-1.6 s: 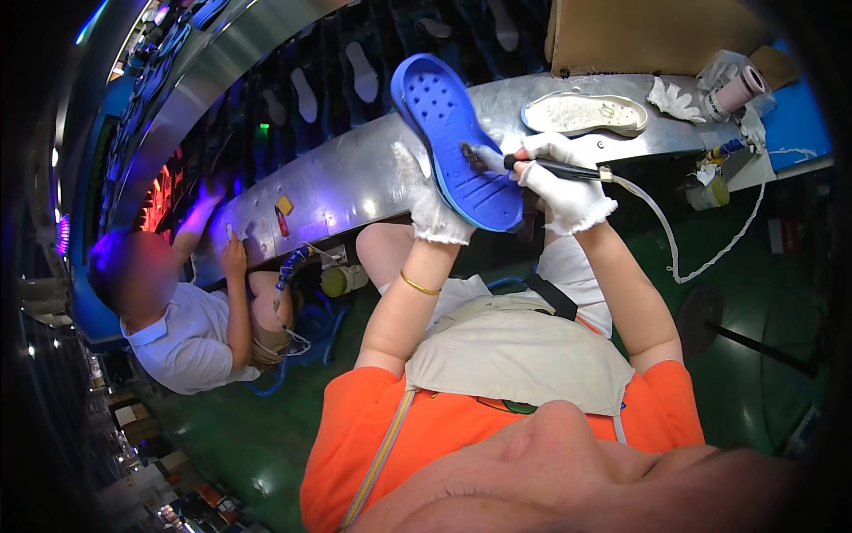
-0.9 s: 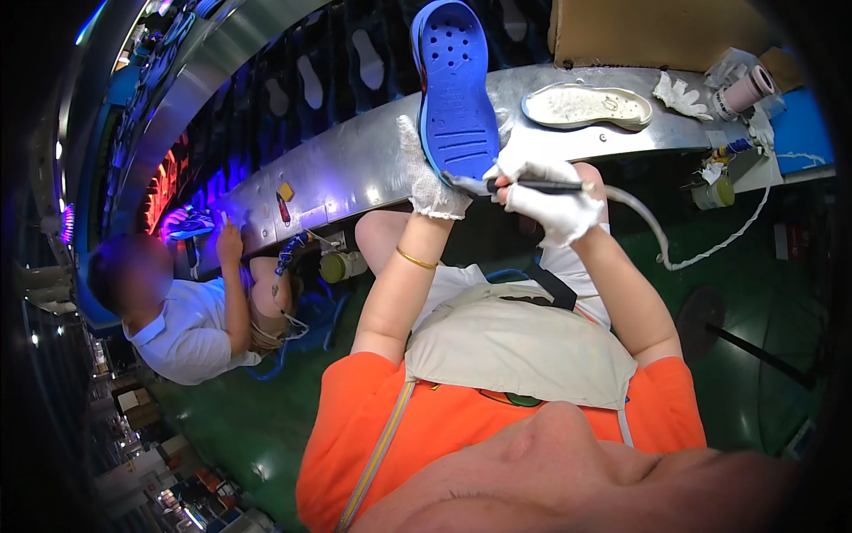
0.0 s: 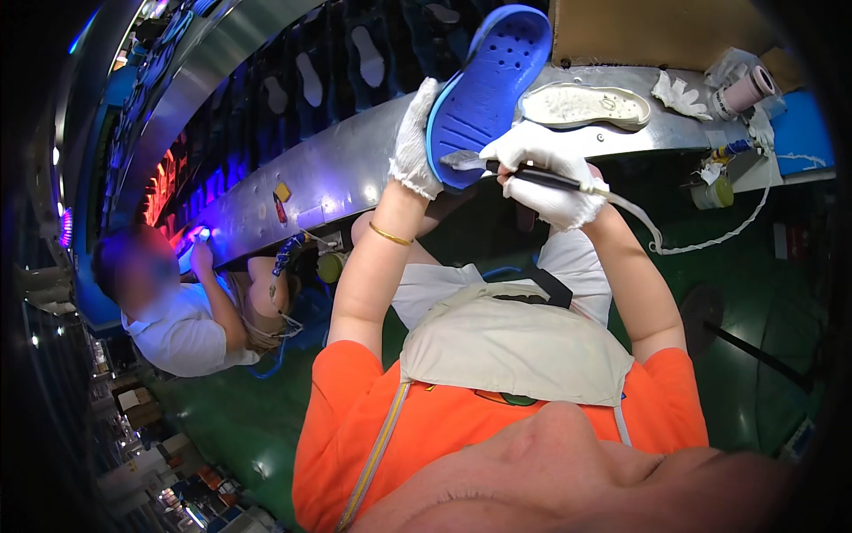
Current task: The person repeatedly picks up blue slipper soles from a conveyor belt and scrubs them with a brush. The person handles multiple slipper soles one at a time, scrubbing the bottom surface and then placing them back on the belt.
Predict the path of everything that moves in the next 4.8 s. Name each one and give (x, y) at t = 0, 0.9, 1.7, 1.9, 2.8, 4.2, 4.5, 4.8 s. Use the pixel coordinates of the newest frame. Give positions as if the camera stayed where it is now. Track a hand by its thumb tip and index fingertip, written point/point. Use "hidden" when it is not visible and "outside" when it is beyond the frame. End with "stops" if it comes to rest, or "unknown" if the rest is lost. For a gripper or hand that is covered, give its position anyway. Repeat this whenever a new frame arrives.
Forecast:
black-handled brush with hose: (516, 171) (543, 156) (540, 157) (517, 200) (578, 121) (571, 140) (561, 144) (602, 156)
blue slipper sole: (485, 96) (508, 137) (483, 119) (485, 121) (512, 121) hidden hidden hidden
left hand: (429, 85)/(475, 84) (487, 99)/(511, 130) (435, 122)/(481, 111) (441, 129)/(488, 119) (465, 111)/(518, 110) outside outside outside
right hand: (510, 184)/(509, 168) (537, 177)/(532, 161) (524, 162)/(523, 155) (509, 197)/(510, 189) (563, 131)/(566, 123) (562, 150)/(567, 140) (558, 153)/(563, 142) (593, 160)/(598, 134)

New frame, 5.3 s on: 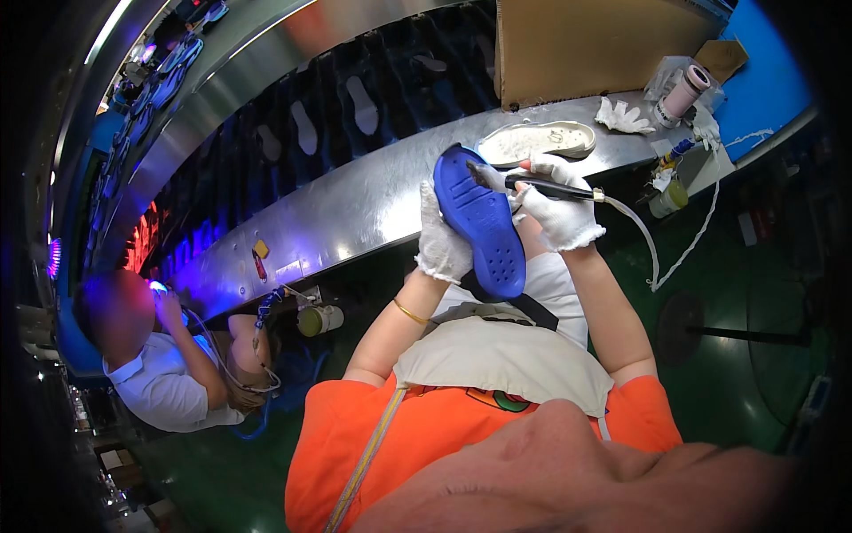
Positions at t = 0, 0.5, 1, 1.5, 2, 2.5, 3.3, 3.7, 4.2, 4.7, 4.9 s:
black-handled brush with hose: (532, 184) (515, 199) (499, 258) (521, 229) (496, 223) (507, 200) (497, 195) (498, 187) (511, 187) (510, 179) (518, 198)
blue slipper sole: (482, 220) (480, 226) (469, 235) (467, 204) (418, 158) (433, 137) (456, 160) (452, 159) (418, 181) (478, 209) (471, 204)
left hand: (415, 185)/(481, 167) (425, 190)/(471, 177) (423, 185)/(477, 185) (407, 190)/(488, 182) (358, 173)/(442, 127) (366, 148)/(464, 119) (453, 116)/(475, 143) (451, 115)/(473, 136) (388, 144)/(438, 157) (435, 170)/(487, 163) (427, 168)/(473, 162)
right hand: (522, 189)/(521, 167) (504, 207)/(504, 185) (493, 262)/(492, 249) (509, 231)/(513, 225) (481, 226)/(485, 218) (497, 206)/(497, 197) (490, 211)/(490, 205) (496, 200)/(496, 195) (500, 196)/(502, 182) (494, 182)/(497, 167) (502, 201)/(502, 190)

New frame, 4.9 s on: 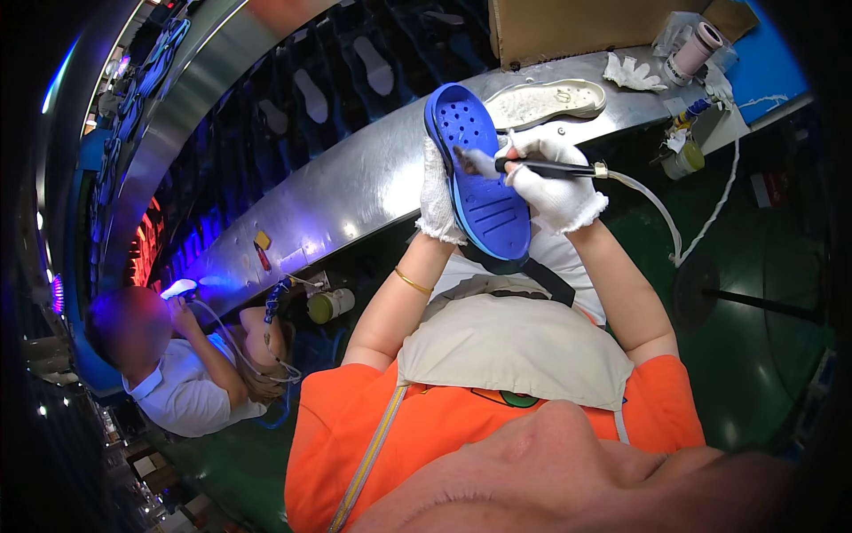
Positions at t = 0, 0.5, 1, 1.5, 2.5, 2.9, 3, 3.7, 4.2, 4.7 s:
black-handled brush with hose: (527, 167) (503, 191) (524, 164) (506, 203) (507, 188) (518, 177) (513, 169) (540, 161) (523, 160) (538, 133)
blue slipper sole: (477, 175) (457, 153) (463, 129) (442, 112) (470, 111) (491, 132) (492, 132) (481, 147) (474, 135) (492, 149)
left hand: (426, 139)/(475, 129) (400, 130)/(457, 114) (401, 146)/(463, 120) (397, 134)/(450, 107) (417, 99)/(479, 99) (454, 98)/(486, 116) (460, 101)/(489, 117) (443, 115)/(492, 130) (426, 133)/(473, 121) (447, 148)/(492, 136)
right hand: (510, 172)/(509, 160) (491, 199)/(491, 182) (510, 172)/(510, 161) (492, 212)/(489, 200) (499, 205)/(498, 188) (513, 199)/(504, 188) (502, 189)/(494, 177) (537, 180)/(531, 167) (506, 171)/(505, 164) (513, 131)/(514, 124)

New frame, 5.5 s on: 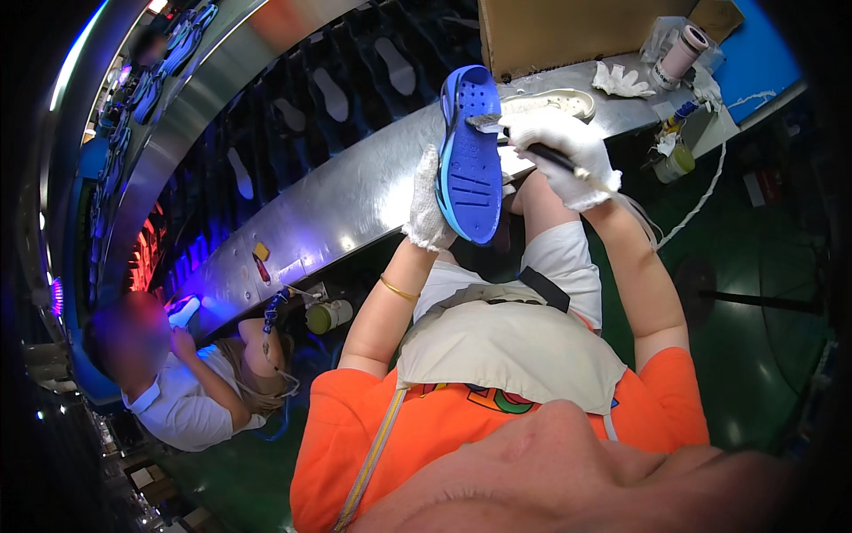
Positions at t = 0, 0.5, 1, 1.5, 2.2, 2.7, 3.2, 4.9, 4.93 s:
black-handled brush with hose: (527, 144) (508, 187) (497, 199) (533, 184) (567, 142) (555, 150) (523, 149) (484, 217) (485, 223)
blue slipper sole: (471, 153) (456, 148) (455, 158) (455, 157) (408, 73) hidden hidden hidden hidden
blue slipper sole: hidden hidden hidden hidden hidden (195, 31) (206, 38) (456, 225) (458, 225)
left hand: (425, 145)/(480, 139) (407, 142)/(463, 129) (412, 149)/(469, 139) (453, 162)/(478, 140) (334, 56)/(436, 46) outside (188, 15)/(191, 36) (393, 196)/(445, 173) (391, 195)/(445, 172)
right hand: (532, 154)/(523, 140) (506, 207)/(504, 189) (499, 209)/(492, 199) (530, 177)/(521, 171) (596, 141)/(596, 135) (569, 146)/(563, 136) (521, 156)/(525, 142) (476, 224)/(469, 205) (477, 228)/(470, 209)

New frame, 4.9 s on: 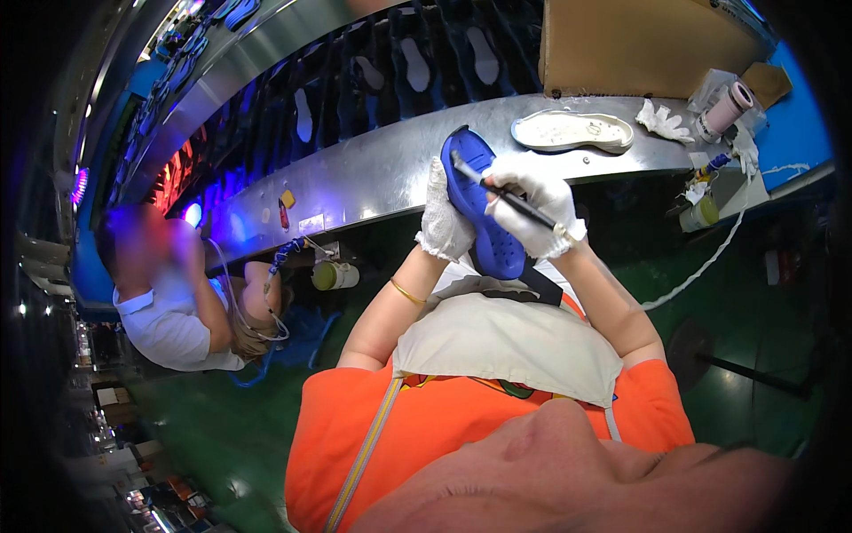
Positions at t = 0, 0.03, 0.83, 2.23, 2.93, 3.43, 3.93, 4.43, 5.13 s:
black-handled brush with hose: (506, 196) (505, 202) (543, 213) (512, 177) (519, 171) (532, 147) (523, 143) (506, 192) (536, 169)
blue slipper sole: (479, 203) (481, 203) (485, 182) (469, 114) (466, 133) (416, 103) (484, 172) (469, 162) (480, 136)
left hand: (429, 162)/(480, 157) (428, 161)/(480, 156) (434, 165)/(502, 168) (435, 98)/(483, 107) (463, 89)/(490, 121) (367, 83)/(427, 79) (457, 150)/(498, 145) (429, 142)/(478, 136) (421, 145)/(479, 127)
right hand: (497, 201)/(494, 182) (497, 205)/(494, 185) (527, 219)/(530, 212) (506, 189)/(503, 179) (515, 183)/(512, 174) (527, 160)/(524, 146) (512, 152)/(514, 139) (493, 194)/(493, 179) (521, 176)/(521, 165)

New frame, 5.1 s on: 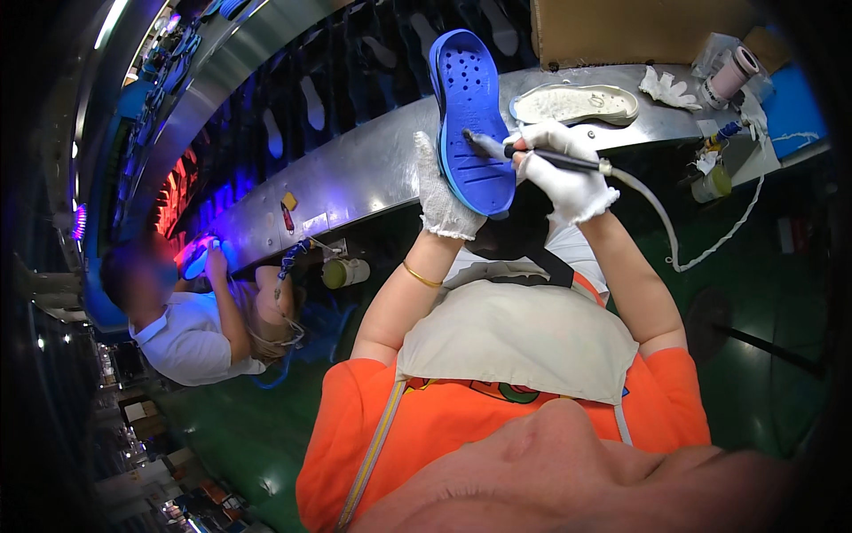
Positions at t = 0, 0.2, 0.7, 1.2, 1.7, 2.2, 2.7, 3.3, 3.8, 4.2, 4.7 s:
black-handled brush with hose: (534, 155) (521, 194) (525, 173) (525, 189) (522, 186) (518, 181) (549, 174) (525, 167) (501, 196) (502, 184) (542, 116)
blue slipper sole: (471, 123) (459, 114) (466, 99) (463, 97) (480, 100) (514, 131) (507, 158) (501, 136) (468, 115) (474, 125) (484, 134)
left hand: (410, 138)/(470, 113) (410, 131)/(468, 109) (448, 120)/(477, 101) (411, 103)/(463, 84) (419, 98)/(467, 91) (484, 103)/(509, 118) (498, 120)/(516, 139) (471, 106)/(499, 121) (425, 118)/(464, 106) (437, 135)/(474, 123) (444, 135)/(492, 118)
right hand: (518, 163)/(517, 151) (507, 202)/(506, 188) (513, 184)/(509, 173) (512, 197)/(511, 189) (512, 193)/(514, 181) (517, 196)/(510, 183) (542, 189)/(532, 178) (522, 186)/(515, 172) (497, 197)/(494, 188) (494, 183)/(493, 174) (527, 117)/(526, 107)

